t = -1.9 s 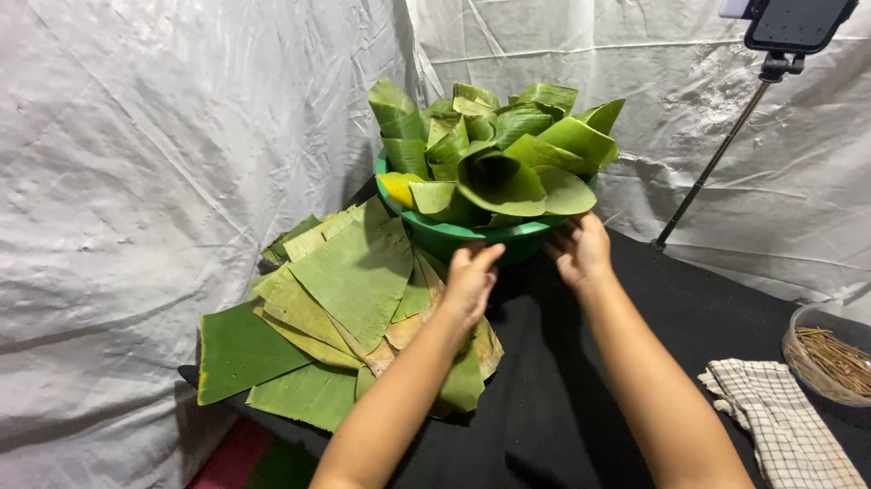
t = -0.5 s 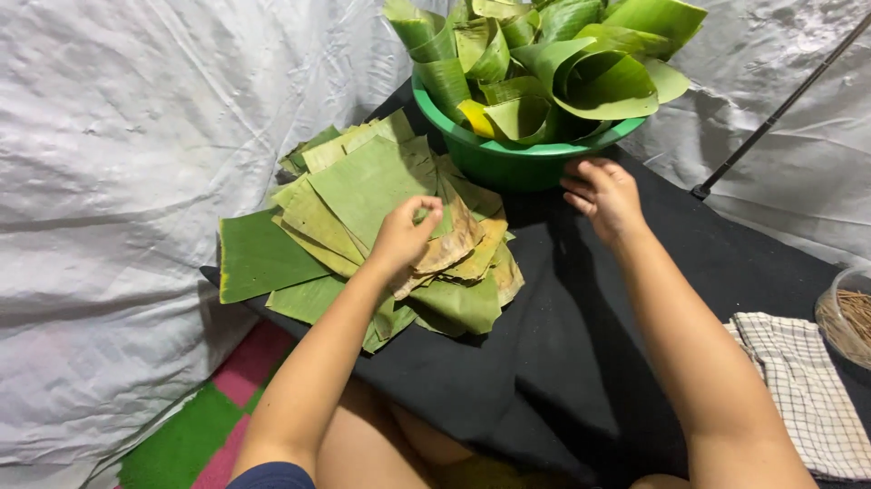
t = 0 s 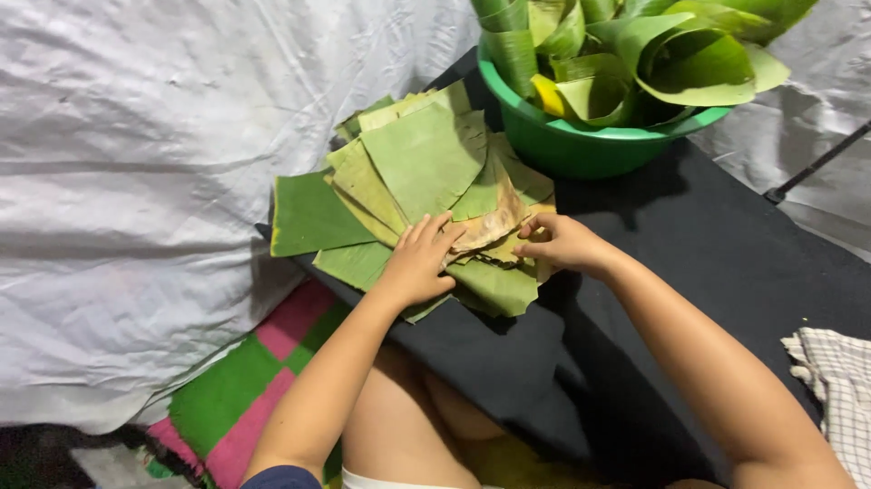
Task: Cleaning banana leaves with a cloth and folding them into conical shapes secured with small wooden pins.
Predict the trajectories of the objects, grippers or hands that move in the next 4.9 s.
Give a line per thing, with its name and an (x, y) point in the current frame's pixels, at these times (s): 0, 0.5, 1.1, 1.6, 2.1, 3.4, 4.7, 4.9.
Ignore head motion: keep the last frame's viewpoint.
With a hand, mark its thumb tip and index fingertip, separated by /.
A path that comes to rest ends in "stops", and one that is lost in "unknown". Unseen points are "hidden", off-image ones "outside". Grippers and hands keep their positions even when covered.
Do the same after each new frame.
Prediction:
long green banana leaf strip: (320, 213) (320, 213) (323, 203) (309, 186) (681, 185) (775, 356) (757, 337) (801, 349)
white checkered cloth: (841, 387) (841, 387) (841, 387) (841, 387) (841, 387) outside outside outside
left hand: (448, 281)/(464, 226) (441, 256)/(467, 227) (306, 231)/(292, 219) (312, 184)/(313, 170) (508, 235)/(457, 198) (611, 314)/(625, 284) (612, 305)/(621, 294) (616, 274)/(638, 278)
right hand: (520, 253)/(525, 242) (543, 219)/(540, 210) (399, 259)/(393, 247) (368, 230)/(359, 211) (672, 215)/(724, 169) outside outside outside

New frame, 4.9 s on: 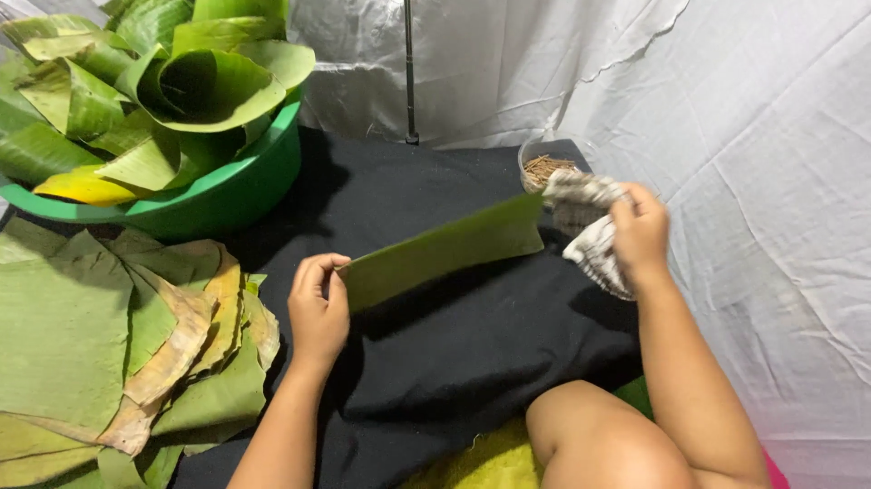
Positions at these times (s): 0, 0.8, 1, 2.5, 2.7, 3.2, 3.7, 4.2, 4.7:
long green banana leaf strip: (442, 251) (493, 273) (497, 260) (508, 264) (465, 287) (478, 281) (476, 284) (468, 291) (500, 262)
white checkered cloth: (596, 231) (424, 309) (446, 285) (454, 286) (486, 267) (519, 253) (548, 245) (491, 266) (442, 275)
left hand: (334, 274)/(350, 265) (390, 339)/(398, 342) (396, 336)/(399, 338) (394, 347)/(406, 340) (397, 348)/(405, 338) (409, 350)/(419, 336) (404, 347)/(414, 341) (416, 334)/(407, 336) (407, 345)/(386, 318)
right hand: (620, 212)/(605, 194) (415, 331)/(400, 293) (437, 308)/(428, 266) (443, 310)/(430, 272) (474, 287)/(459, 251) (516, 264)/(498, 235) (551, 252)/(526, 235) (478, 282)/(459, 252) (434, 299)/(417, 267)

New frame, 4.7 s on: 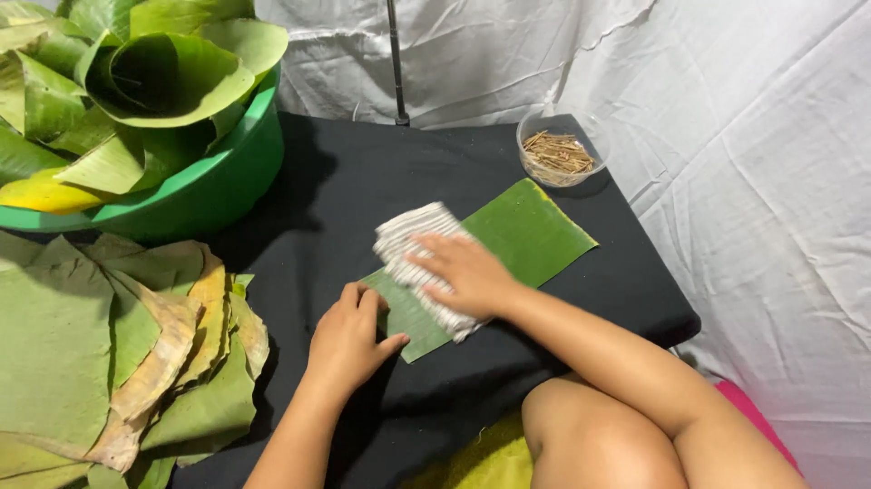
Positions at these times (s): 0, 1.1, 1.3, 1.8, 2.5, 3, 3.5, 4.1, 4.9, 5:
long green banana leaf strip: (493, 251) (414, 241) (426, 216) (441, 274) (429, 283) (429, 283) (429, 283) (429, 283) (427, 290) (423, 295)
irregular rounded banana leaf piece: (48, 340) (48, 340) (48, 340) (48, 340) (43, 323) (199, 230) (407, 232) (412, 230) (485, 242) (478, 247)
white checkered cloth: (431, 268) (630, 266) stops
left hand: (400, 339)/(378, 312) (322, 283)/(335, 263) (323, 313)/(335, 288) (320, 338)/(329, 304) (96, 386)/(23, 380) (128, 318)/(130, 302) (341, 273)/(342, 263) (318, 258)/(316, 264) (366, 303)/(338, 273) (368, 305)/(340, 275)
right hand: (426, 290)/(408, 257) (535, 222)/(507, 199) (549, 228)/(527, 201) (457, 251)/(458, 252) (108, 327)/(112, 307) (314, 213)/(243, 205) (467, 212)/(451, 198) (395, 299)/(384, 258) (428, 252)/(453, 241) (447, 226)/(465, 215)

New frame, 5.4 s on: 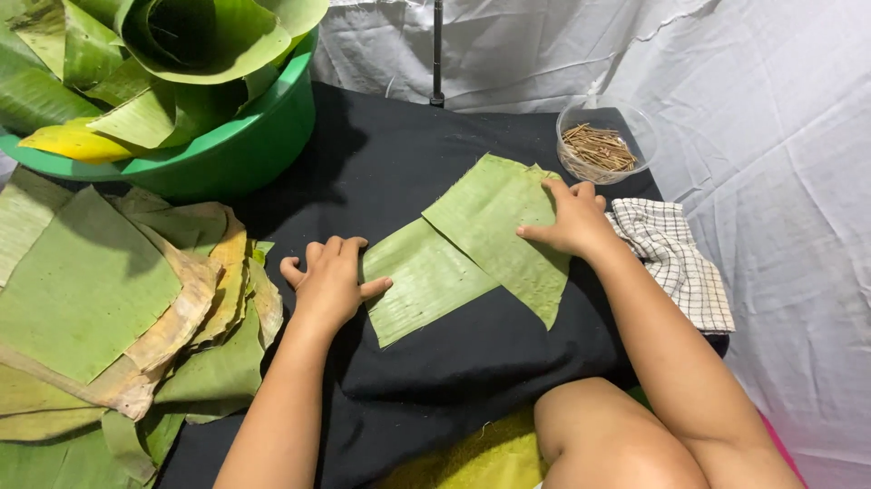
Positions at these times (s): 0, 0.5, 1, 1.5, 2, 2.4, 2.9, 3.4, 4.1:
long green banana leaf strip: (446, 272) (487, 294) stops
irregular rounded banana leaf piece: (504, 228) (513, 218) (452, 245) (388, 216) (90, 276) (91, 272) (125, 245) (95, 287) (95, 287)
yellow-brown banana leaf strip: (84, 386) (84, 386) (84, 386) (84, 386) (84, 386) outside (26, 422) outside (288, 267)
left hand: (388, 281)/(361, 248) (381, 265)/(369, 243) (395, 240)/(375, 221) (315, 223)/(280, 190) (25, 341)/outside (143, 339)/(82, 323) (41, 450)/(37, 385) outside (125, 313)/(148, 290)
right hand: (520, 228)/(548, 186) (567, 186)/(545, 180) (500, 214)/(481, 194) (464, 198)/(448, 174) (177, 242)/(161, 208) (207, 328)/(170, 305) (247, 239)/(214, 234) (97, 375)/(41, 300) (411, 118)/(423, 117)

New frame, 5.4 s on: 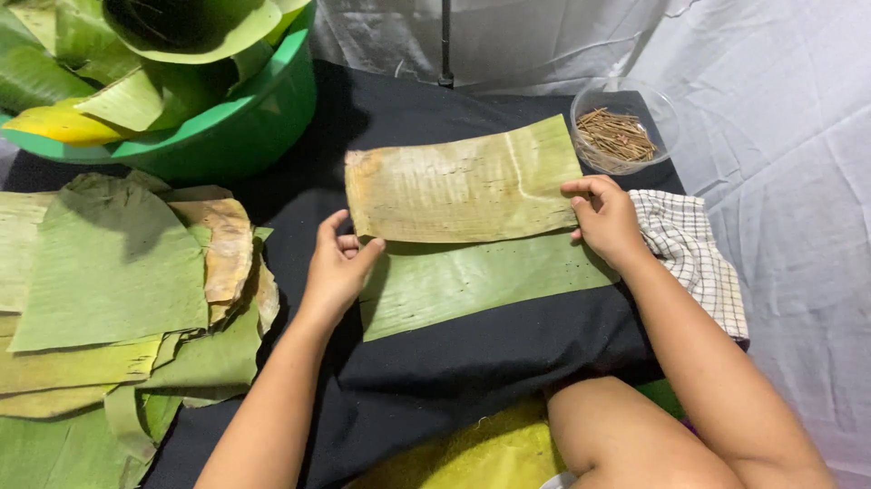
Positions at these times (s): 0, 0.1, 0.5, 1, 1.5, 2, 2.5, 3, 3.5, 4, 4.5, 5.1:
long green banana leaf strip: (487, 278) (487, 278) (487, 278) (487, 278) (487, 278) (487, 278) (487, 278) (487, 278) (471, 285) (504, 165) (482, 218) (488, 218)
yellow-brown banana leaf strip: (463, 187) (463, 188) (471, 198) (460, 193) (463, 182) (455, 198) (466, 198) (464, 203) (456, 190) (485, 222) (513, 309) (508, 313)
white checkered cloth: (687, 258) (687, 258) (687, 258) (655, 233) (404, 223) (477, 184) (580, 229) (734, 234) (734, 234) (734, 234) (734, 234) (661, 244)
left hand: (385, 244)/(345, 216) (381, 235)/(343, 214) (380, 252)/(377, 235) (380, 262)/(388, 247) (378, 260)/(385, 255) (380, 264)/(387, 254) (377, 263)/(383, 255) (375, 260)/(384, 255) (355, 238)/(307, 178) (351, 233)/(343, 212) (383, 280)/(392, 294) (401, 306)/(390, 257)
right hand: (577, 199)/(564, 187) (577, 199)/(564, 186) (589, 200)/(587, 174) (668, 191)/(652, 183) (381, 230)/(371, 202) (476, 173)/(479, 152) (534, 223)/(528, 187) (620, 223)/(611, 203) (563, 212)/(585, 160) (617, 196)/(621, 164) (656, 221)/(611, 202) (619, 189)/(610, 174)

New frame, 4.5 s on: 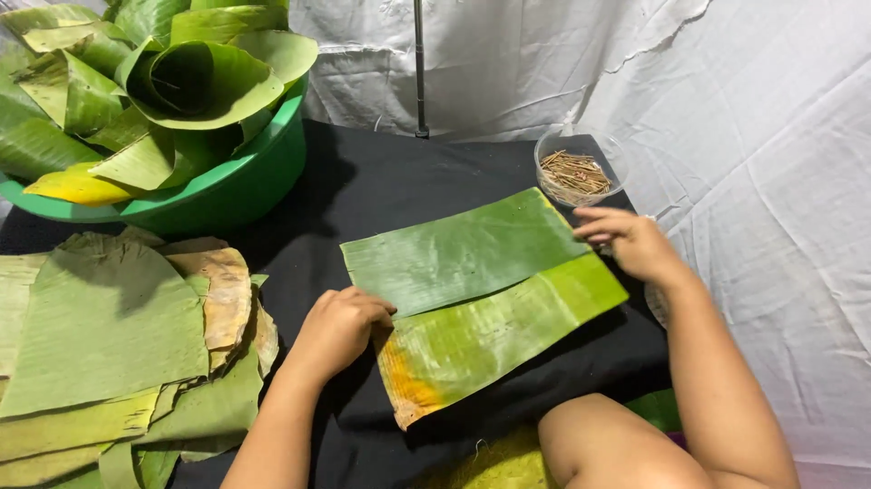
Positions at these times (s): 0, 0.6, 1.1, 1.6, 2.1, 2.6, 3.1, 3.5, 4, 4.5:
long green banana leaf strip: (463, 251) (469, 251) (457, 247) (457, 247) (457, 247) (457, 247) (457, 247) (462, 244) (483, 340) (471, 344)
yellow-brown banana leaf strip: (497, 333) (492, 336) (499, 332) (499, 332) (499, 332) (499, 332) (477, 331) (471, 276) (465, 238) (453, 263)
white checkered cloth: (656, 299) (593, 267) (426, 258) (479, 262) (584, 257) (638, 279) stops
left hand: (373, 315)/(383, 328) (391, 340)/(379, 293) (386, 344)/(380, 307) (378, 349)/(374, 313) (378, 342)/(371, 308) (386, 372)/(387, 303) (395, 434)/(393, 302) (382, 339)/(391, 299) (372, 290)/(364, 274) (387, 307)/(340, 261)
right hand: (620, 246)/(578, 231) (582, 219)/(574, 207) (401, 289)/(390, 253) (427, 293)/(429, 252) (556, 284)/(538, 255) (593, 265)/(562, 243) (580, 343)/(520, 271) (580, 271)/(549, 255) (549, 244)/(551, 205) (546, 317)/(530, 281)

